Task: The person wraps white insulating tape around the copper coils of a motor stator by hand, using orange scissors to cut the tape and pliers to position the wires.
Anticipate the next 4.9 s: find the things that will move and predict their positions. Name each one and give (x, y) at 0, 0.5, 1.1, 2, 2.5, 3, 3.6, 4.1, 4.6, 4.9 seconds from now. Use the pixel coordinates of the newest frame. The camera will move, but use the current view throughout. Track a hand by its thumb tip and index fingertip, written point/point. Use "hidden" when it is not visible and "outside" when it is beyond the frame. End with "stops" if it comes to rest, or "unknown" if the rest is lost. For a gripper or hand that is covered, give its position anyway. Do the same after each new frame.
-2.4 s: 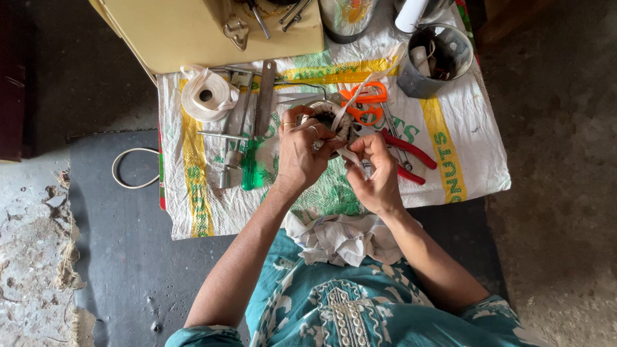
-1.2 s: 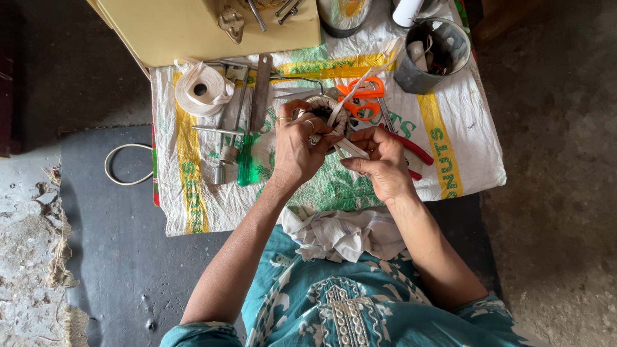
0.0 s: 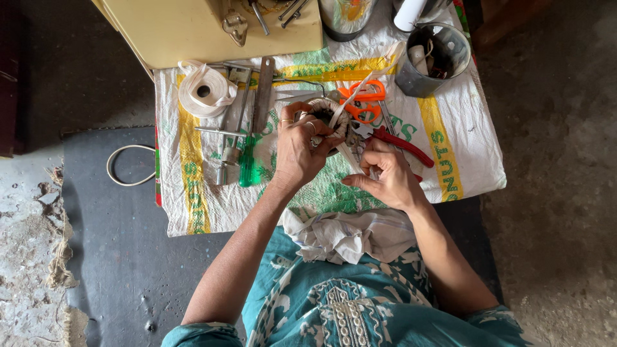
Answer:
long strip of white insulating tape: (342, 106) (343, 105) (341, 106) (321, 102) (318, 90) (304, 80) (309, 87) stops
right hand: (345, 183)/(370, 176) (346, 192)/(355, 184) (360, 166)/(369, 166) (336, 116)/(334, 117) (312, 76)/(320, 73) (361, 108)/(366, 120) (351, 155)/(345, 151) (352, 163)/(347, 162) (345, 155)/(348, 149) (345, 159)/(344, 163)

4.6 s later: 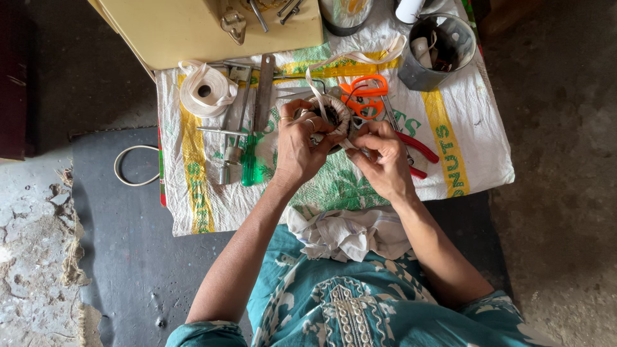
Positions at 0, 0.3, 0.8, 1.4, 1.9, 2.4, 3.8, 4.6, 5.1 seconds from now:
round motor stator with taped coils: (323, 119) (323, 118) (323, 118) (322, 119) (319, 122) (320, 120) (325, 123) (325, 131) (321, 137)
long strip of white insulating tape: (311, 83) (311, 83) (313, 82) (313, 81) (312, 83) (313, 86) (319, 53) (308, 85) (315, 90)
left hand: (336, 140)/(331, 128) (335, 140)/(331, 127) (334, 141)/(331, 128) (334, 141)/(329, 129) (335, 141)/(328, 128) (336, 142)/(328, 129) (330, 129)/(326, 127) (325, 108)/(322, 112) (322, 101)/(318, 106)
right hand: (347, 153)/(350, 146) (347, 157)/(346, 160) (342, 157)/(352, 151) (346, 141)/(361, 136) (334, 109)/(322, 91) (318, 89)/(318, 80) (323, 46)/(329, 35) (335, 90)/(339, 77) (329, 130)/(338, 101)

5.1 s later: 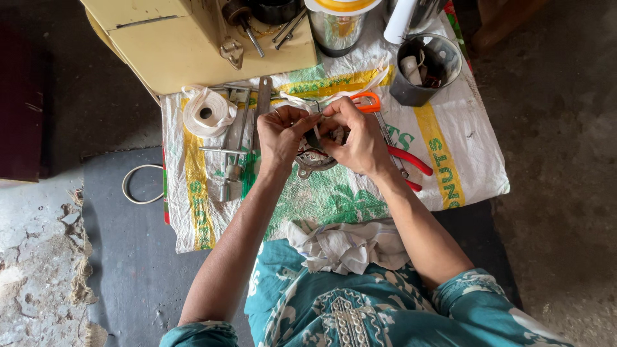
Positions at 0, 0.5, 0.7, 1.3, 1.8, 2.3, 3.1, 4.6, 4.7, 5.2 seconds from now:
left hand: (314, 116)/(310, 120) (314, 117)/(310, 120) (313, 117)/(310, 119) (320, 137)/(316, 125) (313, 136)/(316, 126) (317, 128)/(317, 121) (312, 116)/(313, 119) (312, 118)/(312, 122) (311, 118)/(312, 122) (305, 96)/(293, 74)
right hand: (321, 142)/(328, 115) (320, 141)/(328, 120) (319, 140)/(325, 118) (330, 134)/(330, 112) (328, 135)/(330, 114) (329, 136)/(329, 113) (328, 134)/(324, 111) (324, 131)/(325, 120) (324, 127)/(326, 118) (315, 127)/(321, 123)

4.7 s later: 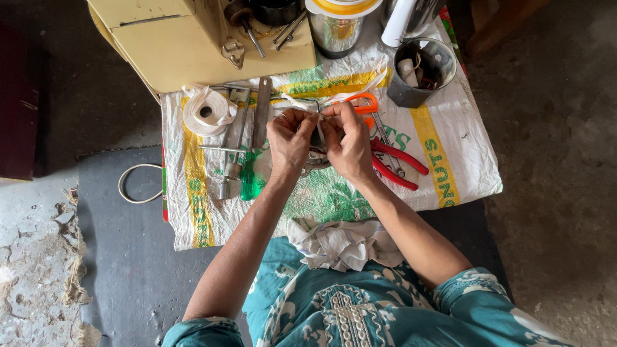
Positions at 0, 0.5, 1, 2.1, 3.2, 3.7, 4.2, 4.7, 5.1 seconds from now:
round motor stator with taped coils: (316, 146) (316, 146) (316, 146) (317, 134) (317, 129) (312, 127) (313, 126) (315, 128) (310, 126)
long strip of white insulating tape: (313, 108) (310, 107) (274, 67) (320, 101) stops
left hand: (312, 115)/(313, 120) (307, 94)/(295, 72) unknown
right hand: (325, 124)/(327, 115) (317, 124)/(322, 119) (314, 127)/(322, 129) (322, 118)/(329, 122) (324, 131)/(324, 126) (321, 126)/(328, 124) (324, 121)/(324, 119) (325, 123)/(327, 124) (319, 125)/(322, 125)

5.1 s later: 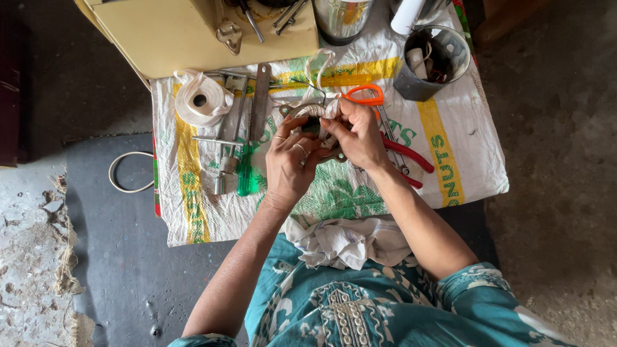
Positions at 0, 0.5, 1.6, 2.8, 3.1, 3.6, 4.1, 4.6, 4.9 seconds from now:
long strip of white insulating tape: (325, 96) (327, 96) (328, 96) (330, 98) (330, 99) (329, 99) (331, 98) (340, 99) (341, 97)
right hand: (321, 121)/(325, 122) (326, 122)/(328, 122) (324, 123)/(331, 126) (324, 125)/(332, 128) (322, 124)/(331, 127) (319, 123)/(327, 126) (323, 122)/(329, 124) (332, 142)/(340, 142) (333, 148)/(340, 147)

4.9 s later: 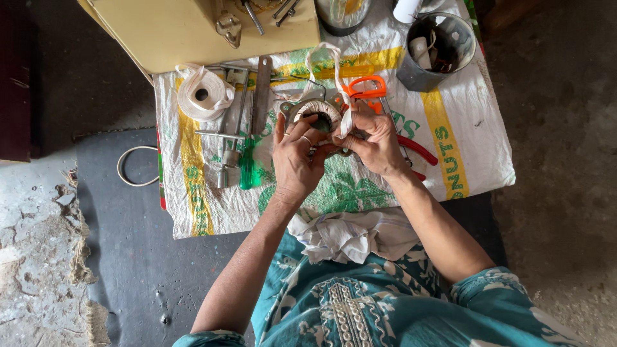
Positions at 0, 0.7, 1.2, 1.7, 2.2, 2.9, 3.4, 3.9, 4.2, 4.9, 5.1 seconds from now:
long strip of white insulating tape: (341, 89) (343, 86) (344, 96) (341, 91) (341, 91) (336, 90) (339, 85) (338, 86) (342, 94) (405, 71) (407, 119)
right hand: (333, 141)/(341, 140) (338, 154)/(343, 150) (348, 158)/(347, 156) (343, 149)/(346, 149) (338, 148)/(340, 146) (335, 147)/(343, 144) (333, 130)/(342, 129) (335, 145)/(345, 142) (336, 164)/(341, 157) (439, 57)/(416, 70) (421, 84)/(411, 109)

